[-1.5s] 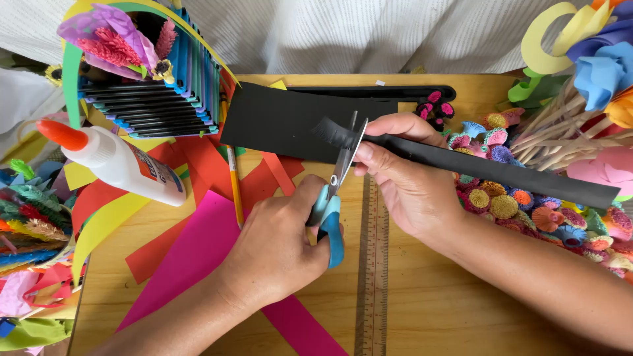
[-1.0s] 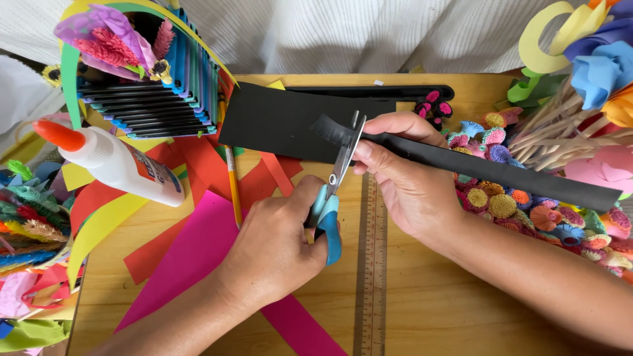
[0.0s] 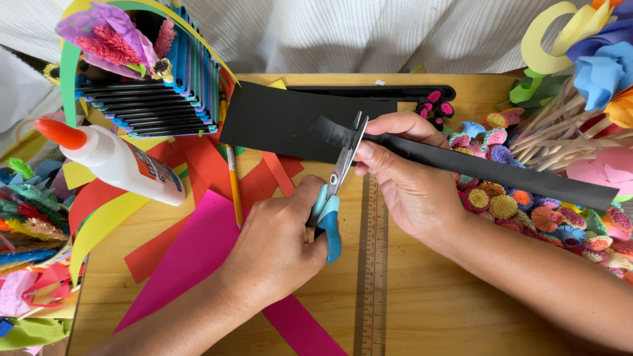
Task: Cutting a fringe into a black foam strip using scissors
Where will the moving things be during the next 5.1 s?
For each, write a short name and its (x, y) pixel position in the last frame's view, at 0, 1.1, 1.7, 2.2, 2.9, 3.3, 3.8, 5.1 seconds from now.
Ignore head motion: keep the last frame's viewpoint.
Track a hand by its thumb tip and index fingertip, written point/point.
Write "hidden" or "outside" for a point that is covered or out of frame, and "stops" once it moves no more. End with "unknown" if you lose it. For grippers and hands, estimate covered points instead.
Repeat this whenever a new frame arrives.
long black foam strip: (463, 164) (457, 163) (458, 165) (455, 166) (455, 167) (455, 168) (452, 165) (449, 167)

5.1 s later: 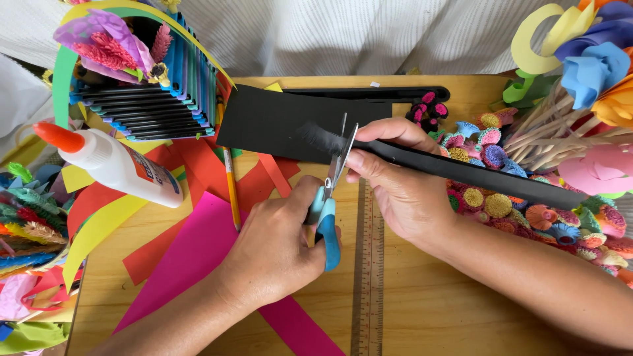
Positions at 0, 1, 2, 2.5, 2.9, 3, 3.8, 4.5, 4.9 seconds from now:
long black foam strip: (442, 167) (441, 168) (444, 168) (438, 160) (437, 155) (437, 157) stops

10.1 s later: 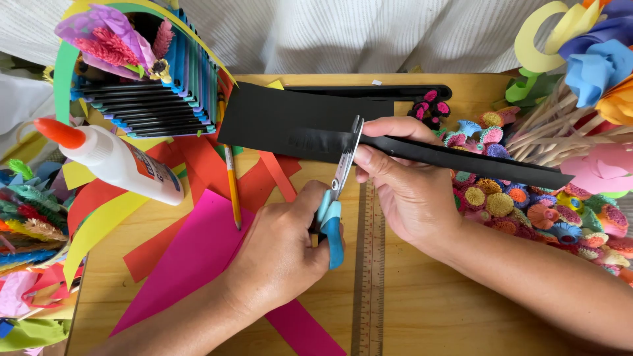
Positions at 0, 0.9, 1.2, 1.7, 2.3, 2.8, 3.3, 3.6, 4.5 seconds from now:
left hand: (321, 238)/(328, 213) (333, 236)/(329, 217) (323, 236)/(325, 215) (329, 235)/(326, 215) (330, 235)/(329, 214) (333, 234)/(328, 215) (333, 234)/(326, 215) (325, 233)/(325, 217) (335, 234)/(328, 218)

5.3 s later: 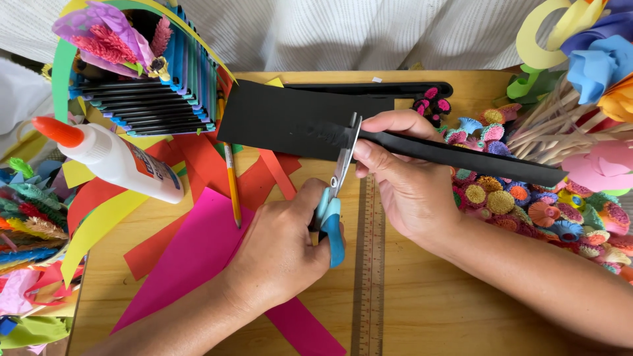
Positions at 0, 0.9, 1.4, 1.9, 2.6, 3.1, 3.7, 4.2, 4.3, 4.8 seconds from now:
left hand: (324, 232)/(325, 212) (326, 230)/(327, 209) (321, 234)/(326, 215) (328, 232)/(325, 217) (328, 235)/(329, 211) (329, 233)/(328, 210) (335, 236)/(331, 213) (336, 236)/(330, 215) (329, 233)/(327, 216) (327, 234)/(327, 215)

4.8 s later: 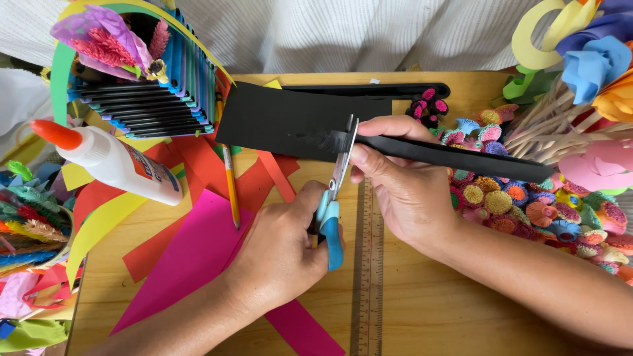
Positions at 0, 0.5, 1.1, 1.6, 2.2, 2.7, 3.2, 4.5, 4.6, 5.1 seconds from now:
left hand: (326, 233)/(326, 215) (331, 232)/(326, 215) (322, 234)/(324, 216) (326, 231)/(324, 215) (334, 235)/(328, 215) (336, 236)/(328, 217) (339, 238)/(328, 217) (333, 232)/(329, 206) (329, 229)/(327, 200) (316, 233)/(316, 197)
right hand: (358, 153)/(364, 134) (357, 152)/(363, 133) (358, 153)/(366, 133) (356, 153)/(365, 133) (355, 157)/(363, 136) (355, 157)/(363, 136) (354, 158)/(362, 136) (365, 150)/(370, 132) (368, 149)/(371, 132) (371, 145)/(372, 131)

